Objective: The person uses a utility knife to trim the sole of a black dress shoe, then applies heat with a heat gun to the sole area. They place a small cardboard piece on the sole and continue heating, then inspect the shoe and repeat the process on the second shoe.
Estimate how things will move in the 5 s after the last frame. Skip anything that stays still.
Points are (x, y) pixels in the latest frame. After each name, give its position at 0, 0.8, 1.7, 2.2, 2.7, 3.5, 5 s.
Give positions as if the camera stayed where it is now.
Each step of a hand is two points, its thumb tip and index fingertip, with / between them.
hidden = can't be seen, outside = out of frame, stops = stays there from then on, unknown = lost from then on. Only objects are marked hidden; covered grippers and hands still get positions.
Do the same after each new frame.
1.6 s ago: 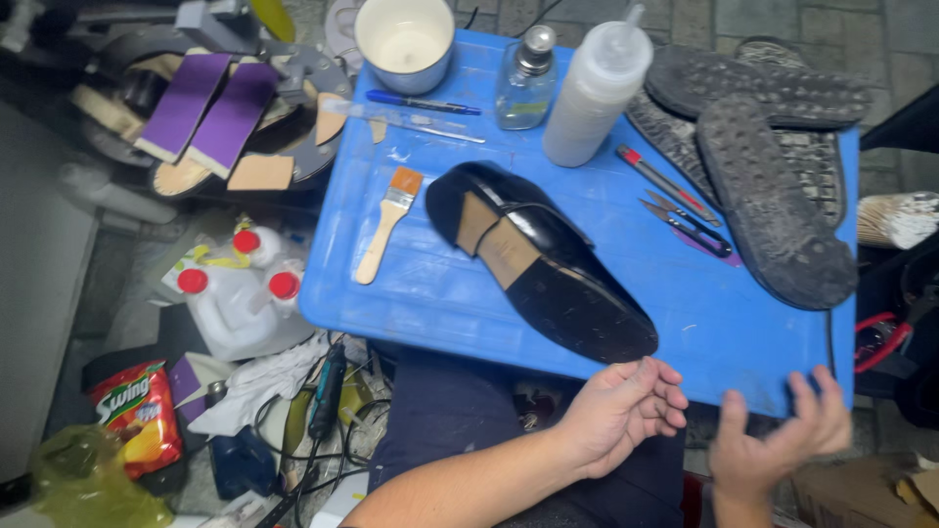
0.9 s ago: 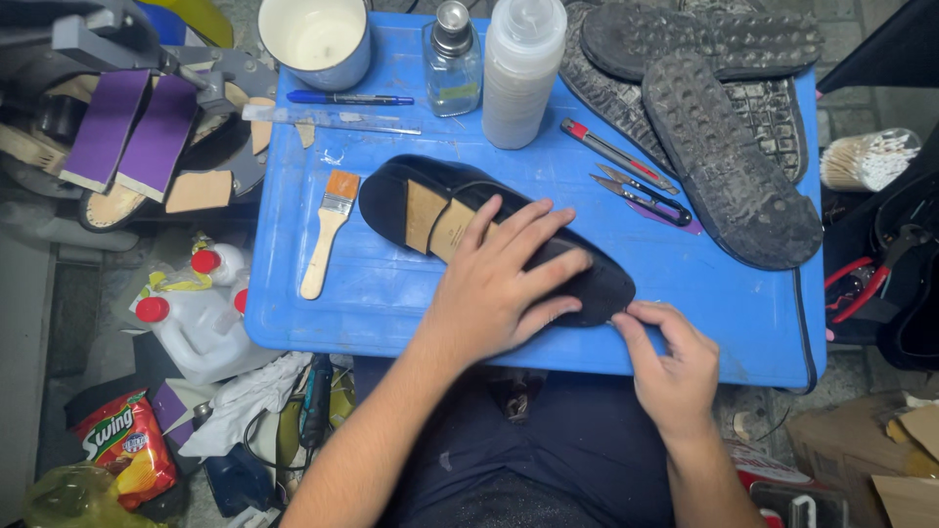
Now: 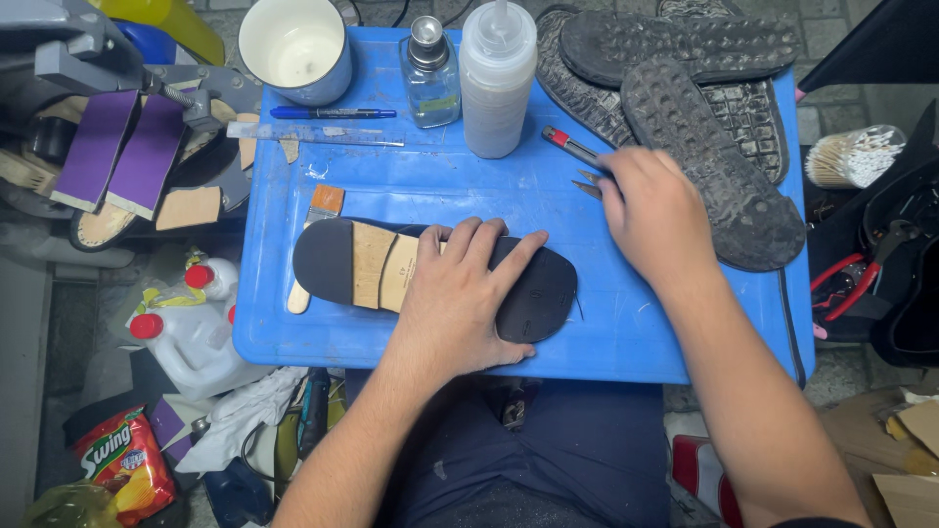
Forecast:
grey and red utility knife: (594, 158) (669, 265) (650, 270) (611, 317) (600, 318) (615, 316) (557, 328)
left hand: (524, 358)/(540, 229) (542, 309)/(532, 243) (523, 337)/(544, 232) (528, 336)/(542, 196) (525, 334)/(526, 189) (526, 276)/(512, 215) (543, 293)/(549, 224)
right hand: (604, 184)/(605, 164) (669, 298)/(679, 256) (659, 283)/(635, 264) (598, 325)/(595, 292) (581, 321)/(584, 286) (627, 280)/(609, 258) (590, 279)/(587, 268)

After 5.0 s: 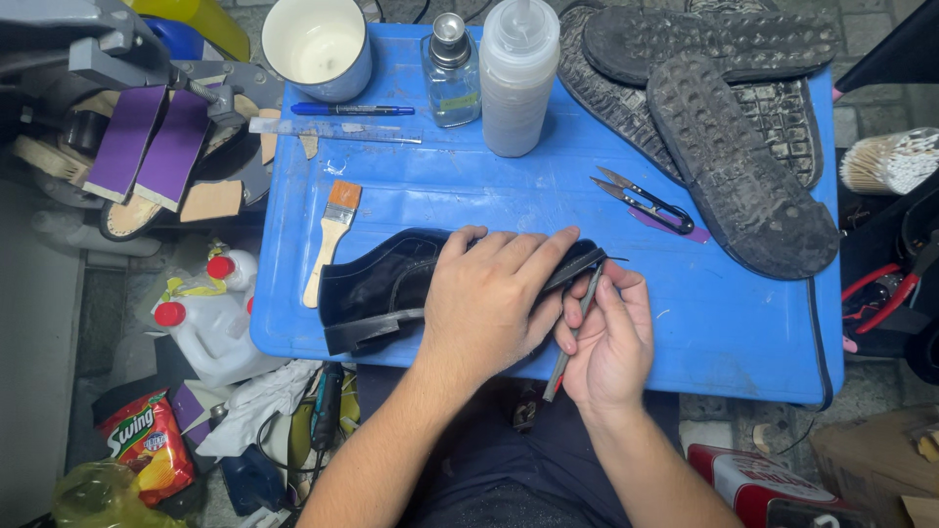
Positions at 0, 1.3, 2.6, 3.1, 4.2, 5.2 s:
black dress shoe: (455, 287) (455, 299) (448, 264) (446, 264) (450, 281) (446, 284)
grey and red utility knife: (574, 330) (606, 292) (608, 314) (629, 284) (589, 309) (596, 313)
left hand: (561, 295)/(569, 225) (554, 308)/(573, 278) (531, 268)/(541, 197) (483, 297)/(480, 209) (491, 300)/(487, 221) (490, 299)/(484, 218)
right hand: (610, 281)/(606, 271) (600, 307)/(622, 283) (600, 281)/(621, 260) (634, 244)/(639, 220) (585, 254)/(586, 255) (577, 257)/(581, 261)

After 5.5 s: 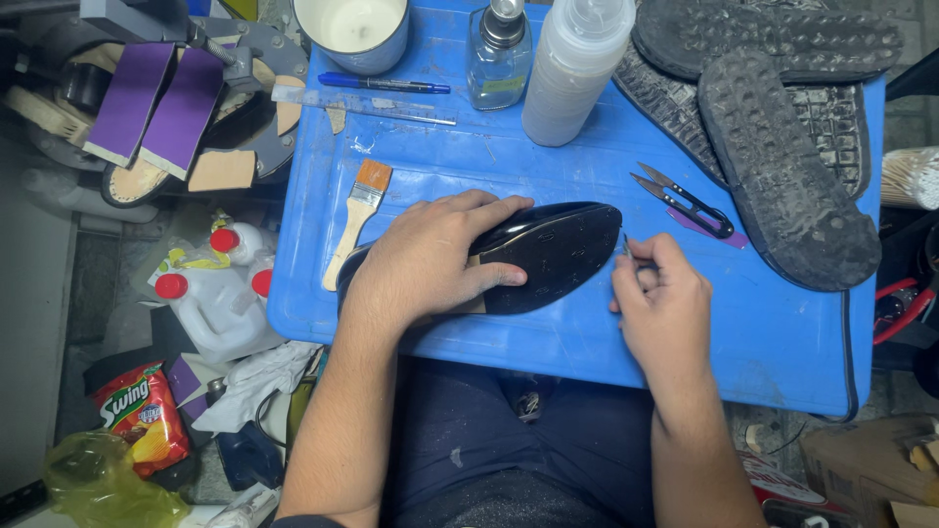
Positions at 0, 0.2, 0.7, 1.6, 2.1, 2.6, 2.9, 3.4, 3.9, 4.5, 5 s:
black dress shoe: (480, 264) (479, 263) (483, 267) (448, 270) (448, 266) (492, 235) stops
grey and red utility knife: (634, 282) (653, 309) (656, 300) (673, 274) (653, 281) (686, 296) stops
blue heat gun: (246, 449) (246, 449) (246, 449) (246, 449) (246, 449) (246, 449) (246, 449) (246, 449) (199, 432) (130, 478) (109, 439)
left hand: (524, 285)/(524, 201) (523, 286)/(523, 202) (529, 289)/(529, 198) (303, 325)/(321, 324) (367, 363)/(321, 317) (333, 326)/(319, 316) (211, 363)/(234, 370) (255, 352)/(249, 351) (249, 409)/(235, 413) (183, 472)/(206, 467) (150, 479)/(165, 480)
right hand: (621, 262)/(623, 260) (635, 251)/(646, 224) (648, 233)/(648, 236) (673, 274)/(689, 243) (655, 300)/(670, 302) (693, 403)/(701, 407) (668, 383)/(674, 377) (455, 424)/(445, 404) (441, 382)/(434, 369) (386, 420)/(380, 411) (339, 475)/(314, 432)

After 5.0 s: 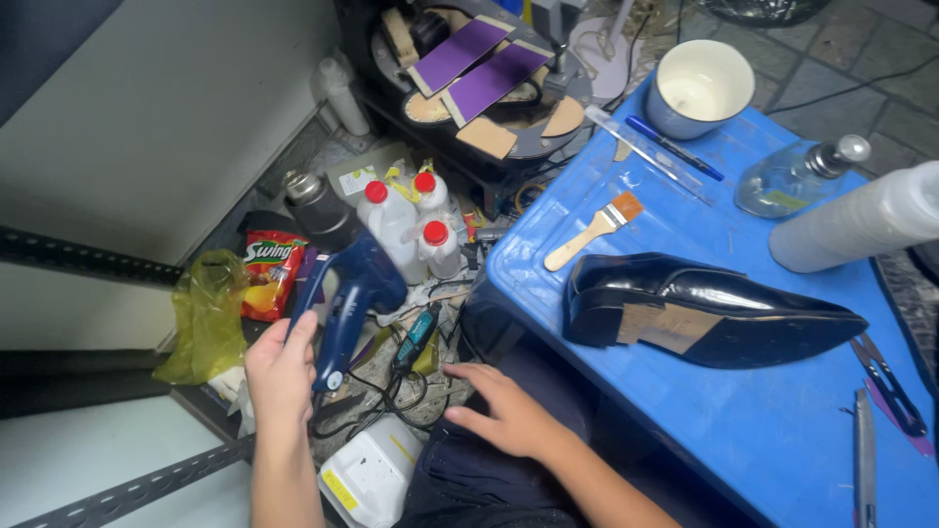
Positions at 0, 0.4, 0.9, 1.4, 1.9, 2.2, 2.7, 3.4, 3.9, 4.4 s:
blue heat gun: (349, 271) (601, 348) outside outside outside outside outside outside outside outside
small tan cardboard piece: (486, 138) (486, 138) (486, 138) (486, 138) (486, 138) (434, 165) (628, 428) (781, 390) (752, 363) (752, 363)
blue plastic table: (778, 301) (778, 301) (785, 328) (802, 330) (801, 319) stops
left hand: (308, 320)/(313, 328) (472, 410)/(497, 388) (513, 234)/(512, 215) (527, 238)/(534, 210) (446, 161)/(445, 175) (430, 155)/(436, 154) (596, 407)/(601, 381) (737, 395)/(761, 380) (671, 362)/(685, 351) (575, 293)/(584, 287)
right hand: (452, 415)/(448, 369) (507, 415)/(545, 373) (745, 520)/(765, 512) outside/(845, 518) outside/(823, 513) outside/(819, 511) outside outside outside outside

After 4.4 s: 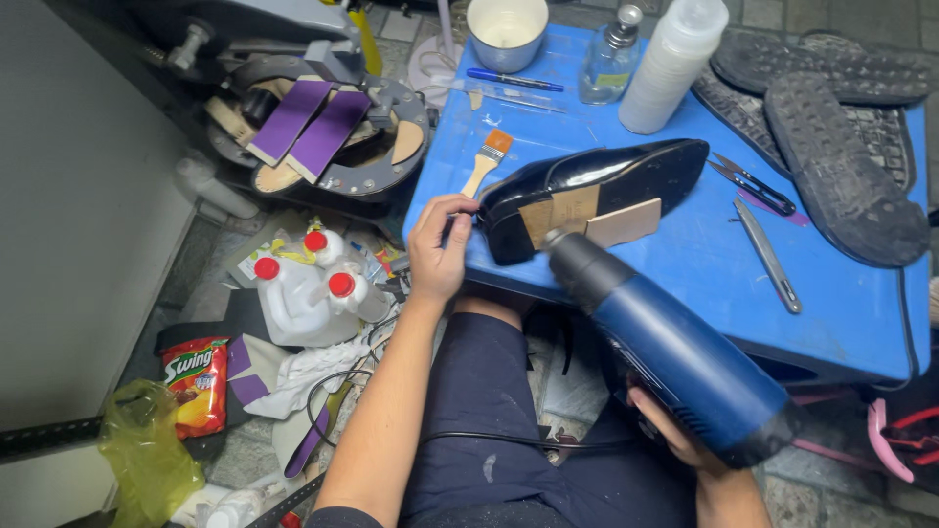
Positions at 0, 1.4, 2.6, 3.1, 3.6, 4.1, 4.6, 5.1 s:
blue heat gun: (668, 352) (662, 323) (732, 332) (770, 343) (714, 343) (669, 332) (655, 334) (670, 343)
left hand: (464, 214)/(471, 208) (489, 236)/(488, 191) (656, 351)/(665, 338) (657, 369)/(668, 340) (490, 220)/(480, 189) (473, 206)/(498, 177) stops
right hand: (633, 392)/(649, 359) (635, 370)/(625, 349) (634, 398)/(679, 353) (695, 337)/(666, 316) (637, 325)/(625, 320) (603, 315)/(610, 300) (590, 327)/(591, 311) (604, 329)/(607, 315)

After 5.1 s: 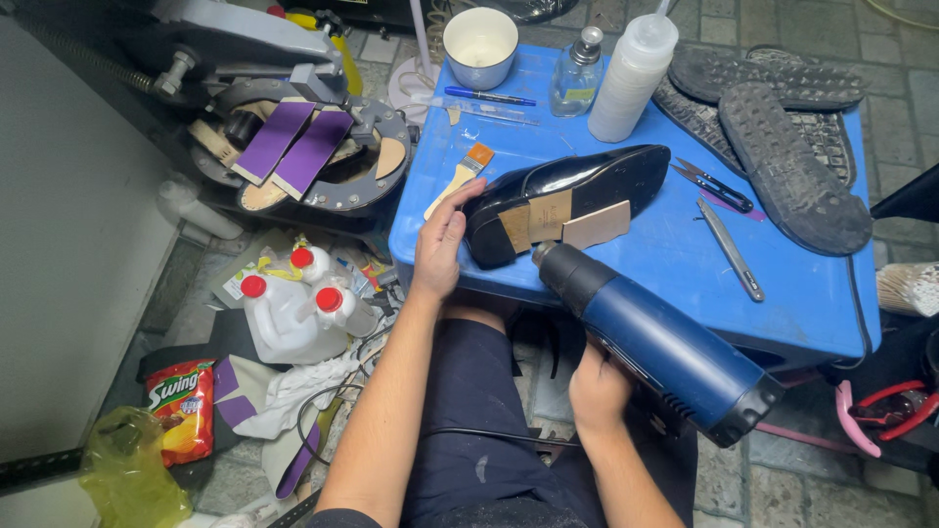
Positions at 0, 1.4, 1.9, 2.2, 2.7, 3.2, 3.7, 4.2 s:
blue heat gun: (653, 342) (640, 355) (651, 327) (652, 325) (653, 346) (639, 352) (646, 330) (650, 320)
right hand: (590, 332)/(592, 319) (582, 343)/(581, 332) (586, 317)/(583, 306) (587, 316)/(586, 305) (592, 337)/(589, 325) (587, 346)/(584, 335) (583, 318)/(580, 309) (583, 312)/(580, 301)

